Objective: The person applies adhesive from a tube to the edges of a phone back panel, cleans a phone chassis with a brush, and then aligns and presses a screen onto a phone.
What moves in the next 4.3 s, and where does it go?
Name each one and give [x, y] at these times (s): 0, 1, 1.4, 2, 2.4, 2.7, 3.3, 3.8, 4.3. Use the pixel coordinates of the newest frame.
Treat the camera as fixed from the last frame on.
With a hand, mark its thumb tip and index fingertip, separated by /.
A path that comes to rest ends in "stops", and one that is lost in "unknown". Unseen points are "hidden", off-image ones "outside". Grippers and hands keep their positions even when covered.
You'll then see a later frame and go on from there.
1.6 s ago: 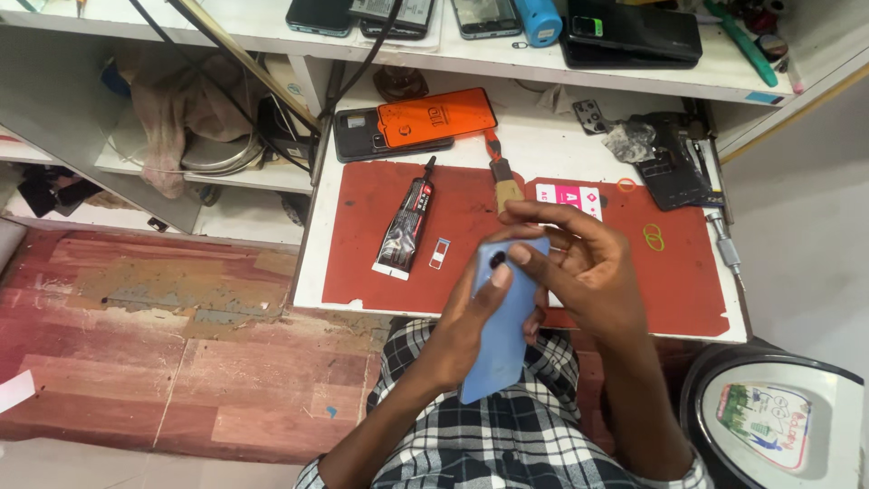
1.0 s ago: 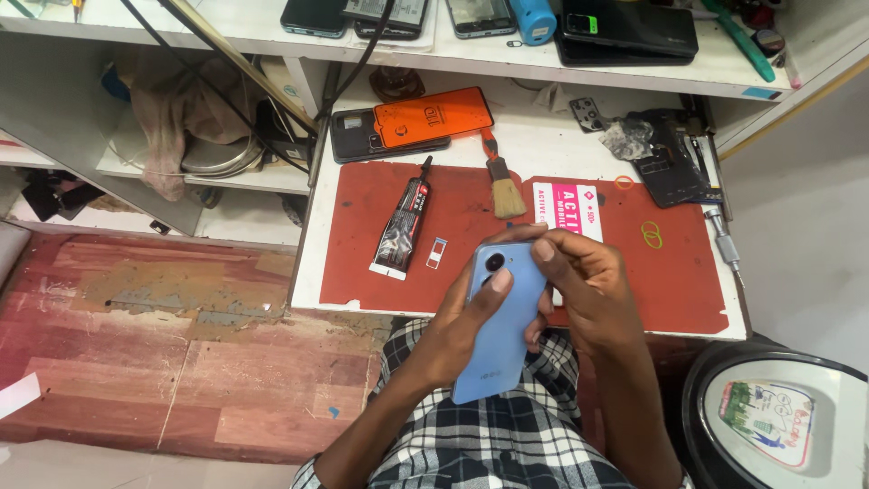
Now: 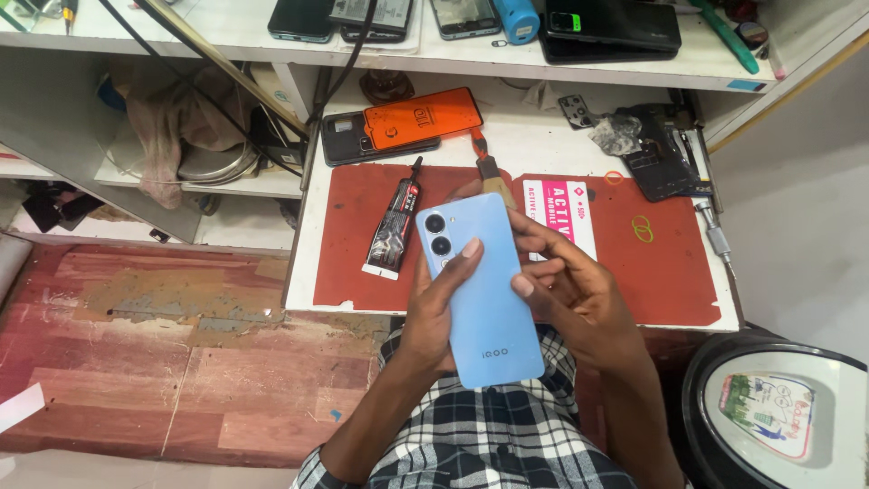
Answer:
light blue smartphone: [479, 289] [457, 264] [464, 282] [469, 264] [461, 268] [457, 270] [456, 261] [441, 251] [442, 239]
left hand: [474, 245]/[479, 192] [445, 236]/[466, 202] [471, 260]/[449, 200] [480, 233]/[465, 181] [487, 250]/[457, 188] [481, 248]/[453, 181] [469, 238]/[473, 211] [449, 227]/[415, 176] [444, 207]/[397, 175]
right hand: [520, 285]/[515, 219] [497, 300]/[504, 268] [502, 275]/[493, 260] [492, 274]/[495, 233] [488, 281]/[487, 240] [491, 301]/[501, 267] [512, 288]/[526, 259] [521, 291]/[496, 299] [481, 316]/[483, 293]

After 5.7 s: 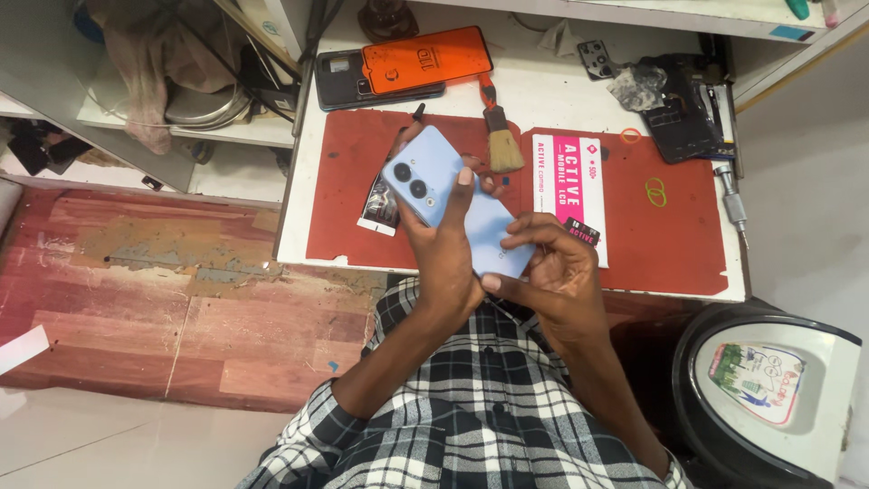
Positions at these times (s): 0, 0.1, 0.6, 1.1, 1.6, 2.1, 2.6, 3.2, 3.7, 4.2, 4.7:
light blue smartphone: [459, 208] [461, 208] [453, 207] [441, 198] [446, 199] [438, 200] [445, 197] [501, 193] [519, 204] [527, 220] [522, 222]
printed ACTIVE screen film: hidden hidden hidden hidden hidden hidden hidden [501, 193] [519, 204] [527, 220] [522, 222]
left hand: [469, 176]/[431, 150] [470, 178]/[439, 158] [452, 167]/[428, 144] [447, 164]/[407, 138] [452, 165]/[404, 139] [443, 161]/[389, 127] [454, 166]/[411, 139] [463, 174]/[433, 106] [487, 188]/[493, 131] [504, 201]/[500, 153] [503, 173]/[510, 141]
right hand: [491, 285]/[506, 249] [490, 279]/[507, 243] [500, 285]/[502, 230] [493, 280]/[503, 226] [497, 277]/[508, 218] [494, 279]/[502, 208] [488, 280]/[501, 204] [536, 265]/[537, 227] [569, 266]/[542, 232] [569, 285]/[556, 250] [607, 294]/[575, 259]

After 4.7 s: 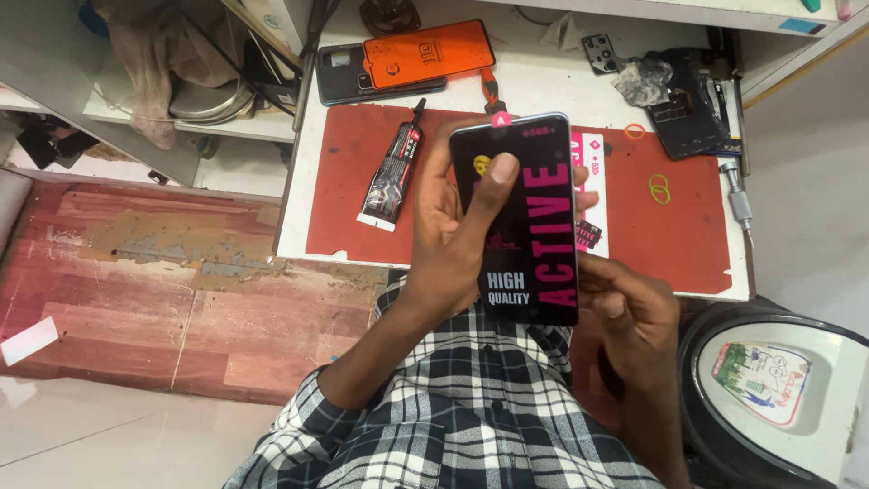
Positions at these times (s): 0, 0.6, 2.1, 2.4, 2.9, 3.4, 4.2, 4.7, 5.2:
light blue smartphone: [521, 219] [369, 190] [554, 213] [551, 218] stops
pink and white ACTIVE card: [589, 192] [564, 187] [543, 252] stops
printed ACTIVE screen film: [521, 219] [369, 190] [554, 213] [551, 218] stops
orange backing sheet: [428, 53] [428, 53] [428, 53] [428, 53] [428, 53] [428, 53] [433, 61] [459, 67] [540, 134]
clear glass screen protector: [428, 53] [428, 53] [428, 53] [428, 53] [428, 53] [428, 53] [433, 61] [459, 67] [540, 134]
left hand: [501, 168]/[509, 136] [307, 161]/[319, 138] [516, 219]/[478, 211] [514, 224]/[474, 219] [512, 225]/[470, 187] [400, 136]/[400, 127] [410, 103]/[402, 28] [436, 114]/[424, 33] [518, 168]/[526, 86]
right hand: [608, 292]/[576, 256] [530, 234]/[603, 174] [608, 224]/[616, 191] [601, 230]/[614, 196] [595, 233]/[605, 198] [603, 222]/[617, 192] [610, 220]/[623, 190] [618, 210]/[636, 173] [586, 185]/[601, 113]

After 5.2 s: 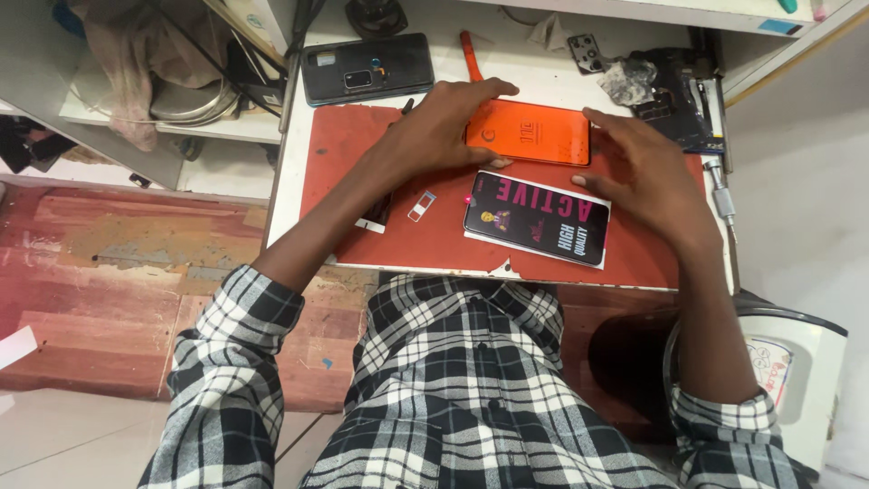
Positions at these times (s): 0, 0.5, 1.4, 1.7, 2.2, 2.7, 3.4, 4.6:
light blue smartphone: [536, 217] [537, 212] [518, 211] [536, 220] stops
printed ACTIVE screen film: [536, 217] [537, 213] [568, 223] [555, 195] [562, 205] [579, 217] [715, 242] [683, 184]
left hand: [507, 166]/[515, 84] [464, 184]/[455, 185] [549, 231]/[550, 220] [571, 231]/[572, 215] [578, 250]/[579, 222] [460, 235]/[502, 162] [459, 243]/[503, 166] [432, 282]/[437, 198]
right hand: [574, 182]/[588, 111] [568, 242]/[573, 178] [563, 261]/[561, 199] [609, 217]/[592, 215] [595, 213]/[585, 211] [626, 216]/[621, 210] [812, 259]/[805, 260] [659, 192]/[671, 183]

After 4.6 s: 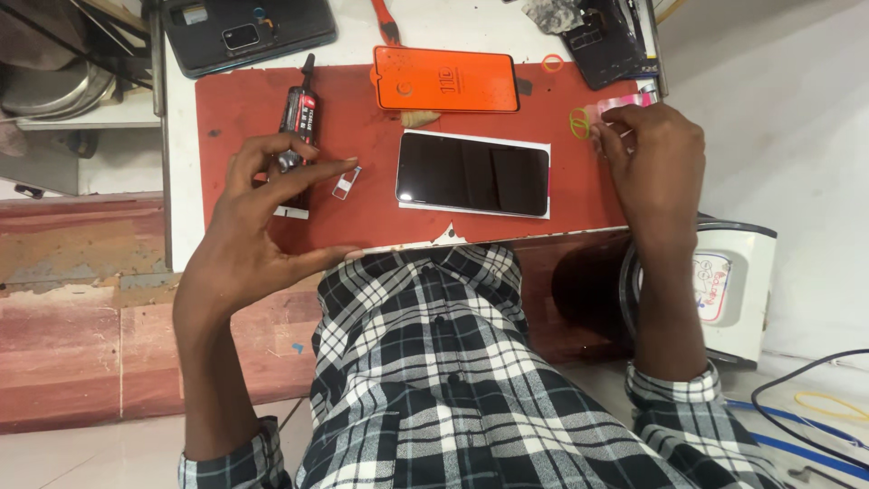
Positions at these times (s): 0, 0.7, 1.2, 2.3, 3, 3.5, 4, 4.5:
printed ACTIVE screen film: [622, 111] [608, 112] [610, 131] [765, 221] hidden hidden hidden hidden
orange backing sheet: [445, 80] [445, 80] [445, 80] [445, 80] [439, 80] [475, 54] [491, 41] [493, 37]
clear glass screen protector: [445, 80] [445, 80] [445, 80] [445, 80] [439, 80] [475, 54] [492, 41] [495, 37]
trash bin swing lid with sticker: [709, 287] [709, 287] [709, 287] [709, 287] [696, 294] [727, 313] stops
left hand: [359, 264]/[346, 168] [357, 264]/[344, 171] [360, 261]/[349, 172] [337, 213]/[318, 147] [365, 67]/[355, 90] [405, 36]/[397, 49] [416, 30]/[412, 35] [420, 19]/[423, 30]
right hand: [596, 124]/[608, 112] [584, 126]/[596, 118] [628, 132]/[657, 110] [786, 219]/[784, 227] [681, 263]/[701, 281] [635, 104]/[682, 51] [507, 104]/outside [511, 111]/outside

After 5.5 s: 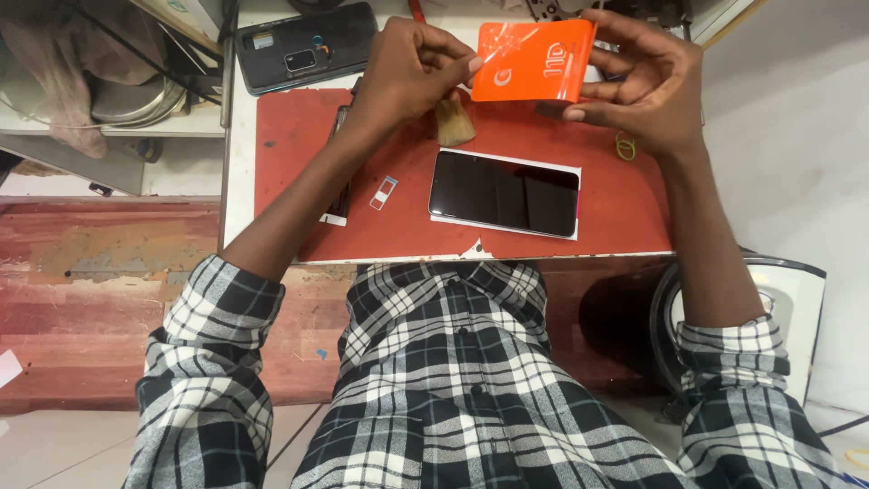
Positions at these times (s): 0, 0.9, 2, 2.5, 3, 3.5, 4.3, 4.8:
orange backing sheet: [531, 61] [522, 72] [528, 92] [518, 96] stops
clear glass screen protector: [570, 65] [591, 64] [608, 71] [539, 123] [514, 172] [515, 197] [512, 206] [510, 198]
left hand: [481, 60]/[473, 62] [462, 63]/[461, 61] [463, 48]/[454, 52] [461, 174]/[469, 64] [442, 206]/[447, 126] [438, 233]/[443, 154] [446, 244]/[447, 164] [440, 234]/[436, 154]
right hand: [564, 100]/[585, 4] [574, 98]/[588, 8] [601, 114]/[618, 30] [571, 185]/[582, 88] [551, 227]/[551, 130] [575, 247]/[587, 167] [564, 244]/[598, 177] [565, 238]/[593, 175]

